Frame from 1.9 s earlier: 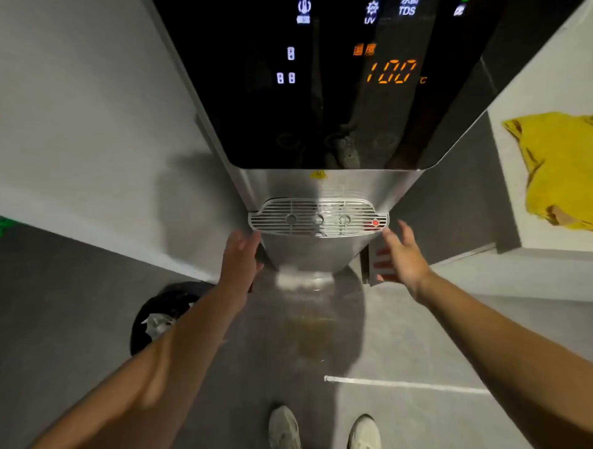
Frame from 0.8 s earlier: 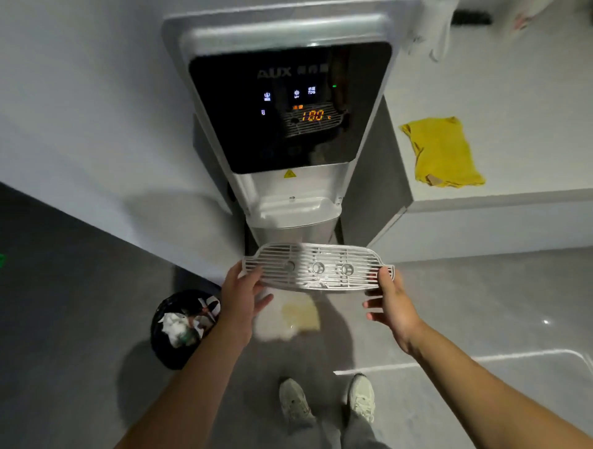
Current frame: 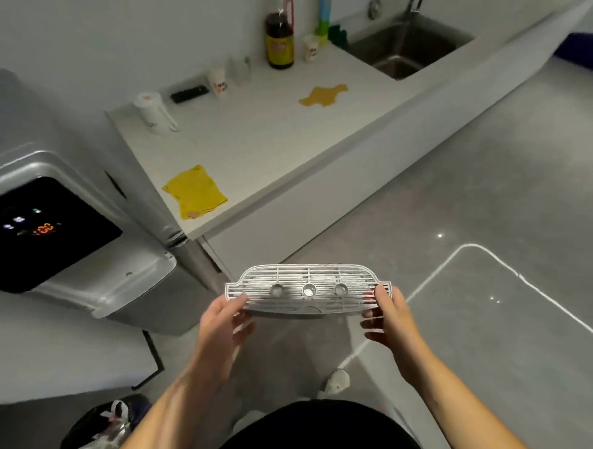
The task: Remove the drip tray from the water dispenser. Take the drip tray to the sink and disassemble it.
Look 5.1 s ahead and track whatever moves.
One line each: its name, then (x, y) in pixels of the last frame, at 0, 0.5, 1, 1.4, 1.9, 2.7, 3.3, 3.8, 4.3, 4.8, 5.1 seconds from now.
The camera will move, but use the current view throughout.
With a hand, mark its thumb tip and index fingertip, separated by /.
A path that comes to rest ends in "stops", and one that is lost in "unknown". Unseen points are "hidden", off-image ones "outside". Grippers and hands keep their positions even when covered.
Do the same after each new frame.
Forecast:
gray drip tray base: (309, 295) (435, 220) (482, 149) (499, 100) (502, 51) (458, 7) (429, 17) (416, 23) (414, 21) (405, 35) (408, 26)
slotted drip tray grid: (309, 289) (437, 215) (483, 146) (500, 99) (501, 51) (457, 7) (436, 2) (420, 14) (418, 11) (435, 5) (441, 19)
left hand: (247, 297)/(247, 301) (382, 207)/(375, 211) (438, 140)/(430, 143) (458, 94)/(459, 95) (466, 53)/(470, 48) (443, 6)/(431, 17) (424, 15)/(414, 26) (410, 20)/(399, 32) (407, 17)/(396, 33) (399, 35)/(392, 43) (405, 23)/(397, 30)
right hand: (377, 287)/(366, 293) (506, 227)/(489, 232) (544, 152)/(526, 163) (551, 103)/(537, 110) (543, 50)/(532, 58) outside/(480, 5) outside (426, 9)/(425, 13) (425, 3)/(425, 7) (436, 4)/(439, 5) (442, 20)/(449, 19)

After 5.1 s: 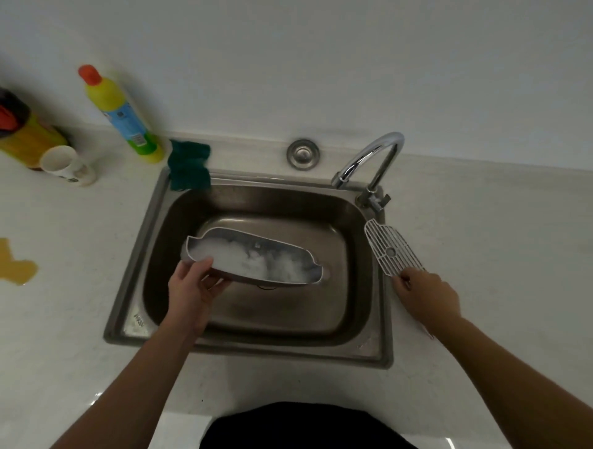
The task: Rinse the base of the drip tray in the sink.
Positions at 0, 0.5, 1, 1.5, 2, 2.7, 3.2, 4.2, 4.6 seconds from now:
gray drip tray base: (253, 258) (260, 253) (275, 244) (271, 238) (293, 226) (305, 229) (300, 231) (307, 241) (299, 232)
slotted drip tray grid: (403, 271) (423, 285) (429, 279) (381, 220) stops
left hand: (211, 260)/(209, 253) (243, 255)/(230, 239) (277, 272)/(268, 228) (223, 241)/(228, 236) (239, 224)/(251, 226) (253, 235)/(265, 232) (231, 215)/(248, 218) (248, 244)/(254, 243) (233, 235)/(236, 227)
right hand: (394, 277)/(403, 291) (399, 280)/(410, 286) (381, 266)/(386, 275) (378, 199)/(386, 195) (375, 201)/(383, 215) (369, 214)/(356, 227) (364, 236)/(358, 246) (363, 238)/(366, 218) (362, 239)/(357, 222)

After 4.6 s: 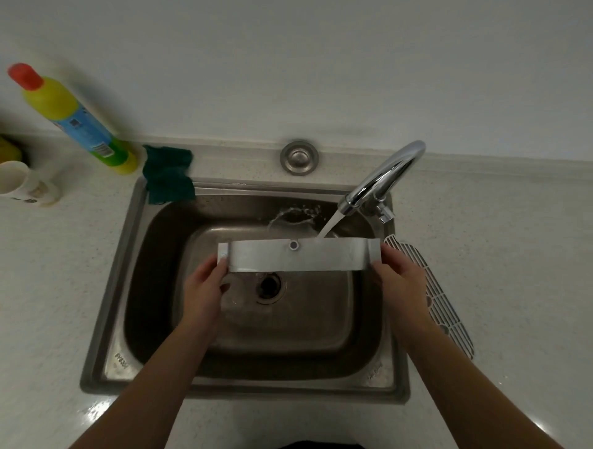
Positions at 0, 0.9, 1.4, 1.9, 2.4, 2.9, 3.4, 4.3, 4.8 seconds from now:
gray drip tray base: (299, 255) (309, 250) (304, 261) (291, 252) (288, 248) (298, 258) (290, 257) (248, 253) (235, 252)
left hand: (223, 260)/(227, 250) (245, 276)/(246, 260) (222, 260)/(226, 261) (214, 262)/(217, 254) (220, 260)/(224, 249) (219, 245)/(233, 247) (210, 267)/(216, 241) (192, 270)/(185, 237) (236, 285)/(227, 240)
right hand: (374, 261)/(368, 243) (389, 240)/(385, 226) (381, 250)/(391, 241) (370, 235)/(376, 220) (357, 236)/(360, 223) (382, 259)/(375, 252) (367, 257)/(359, 243) (349, 243)/(342, 235) (371, 224)/(370, 213)

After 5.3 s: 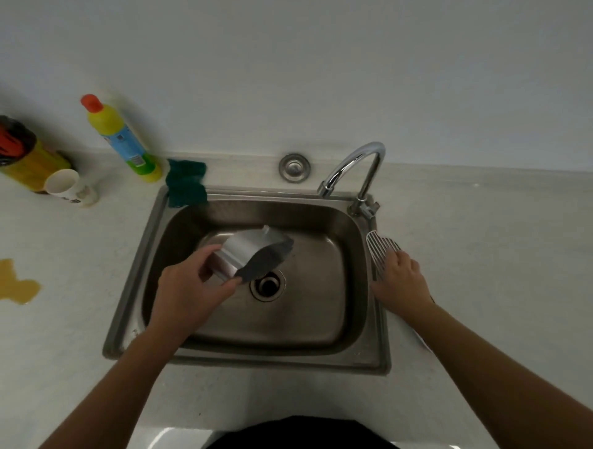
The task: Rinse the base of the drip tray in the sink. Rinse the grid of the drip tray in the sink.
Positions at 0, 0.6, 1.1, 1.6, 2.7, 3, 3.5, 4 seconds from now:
gray drip tray base: (252, 254) (182, 258) (115, 249) (120, 244) (106, 246) stops
slotted drip tray grid: (393, 268) (344, 278) (219, 275) (206, 278) (257, 254) (280, 240) (292, 227) (296, 212)
left hand: (238, 282)/(224, 248) (134, 307)/(138, 302) (69, 298)/(61, 285) (50, 288)/(55, 296) (235, 253)/(240, 250) (239, 252)/(246, 249) (245, 238)/(252, 236) (249, 227)/(258, 225)
right hand: (373, 281)/(389, 256) (339, 293)/(339, 262) (246, 288)/(243, 252) (237, 287)/(232, 254) (279, 270)/(273, 235) (363, 224)/(369, 210) (362, 214)/(363, 221) (365, 220)/(358, 229)

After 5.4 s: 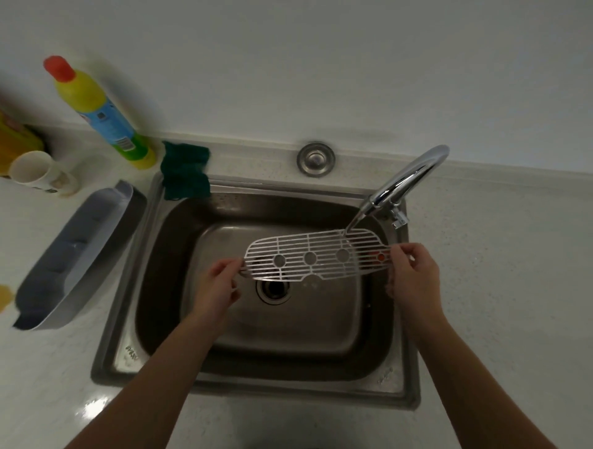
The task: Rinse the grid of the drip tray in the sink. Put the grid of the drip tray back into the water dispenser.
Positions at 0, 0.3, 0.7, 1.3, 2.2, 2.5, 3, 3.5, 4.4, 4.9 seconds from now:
slotted drip tray grid: (312, 256) (370, 241) (389, 267) (361, 254) (345, 262) (308, 232) (270, 259) (259, 242) (265, 316) (181, 273)
left hand: (240, 260)/(245, 262) (292, 238)/(298, 243) (310, 260)/(317, 265) (276, 246)/(286, 248) (271, 261)/(279, 261) (222, 232)/(230, 232) (189, 257)/(202, 261) (191, 248)/(197, 235) (235, 313)/(238, 297) (92, 311)/(96, 298)
right hand: (396, 247)/(388, 248) (472, 238)/(462, 240) (493, 270)/(486, 271) (459, 252)/(447, 259) (434, 263)/(420, 260) (391, 229)/(379, 228) (355, 246)/(342, 249) (357, 239)/(355, 229) (339, 340)/(335, 320) (260, 283)/(275, 220)

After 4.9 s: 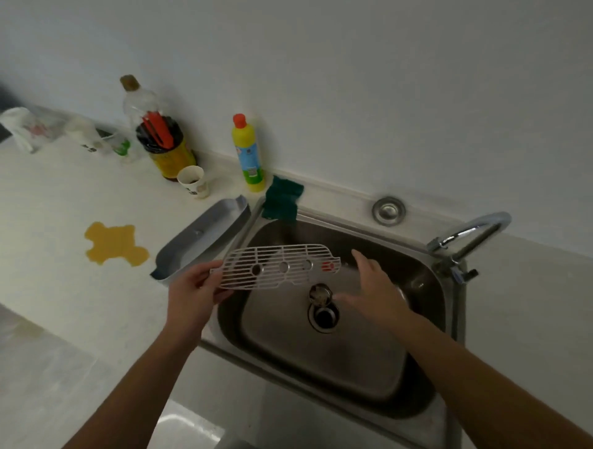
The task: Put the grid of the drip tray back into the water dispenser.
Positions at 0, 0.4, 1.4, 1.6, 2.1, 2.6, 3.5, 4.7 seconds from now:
gray drip tray base: (201, 237) (201, 237) (201, 237) (201, 237) (207, 240) (168, 267) outside outside
slotted drip tray grid: (282, 267) (208, 231) (203, 233) (204, 235) (207, 237) (169, 262) outside outside
left hand: (221, 273)/(226, 266) (142, 264)/(148, 253) (161, 263)/(154, 265) (158, 267)/(159, 265) (162, 269)/(165, 270) (99, 285)/(102, 275) outside outside
right hand: (332, 296)/(354, 250) (254, 223)/(258, 200) (239, 213)/(234, 194) (236, 200)/(234, 198) (233, 206)/(239, 200) (228, 245)/(233, 237) outside outside

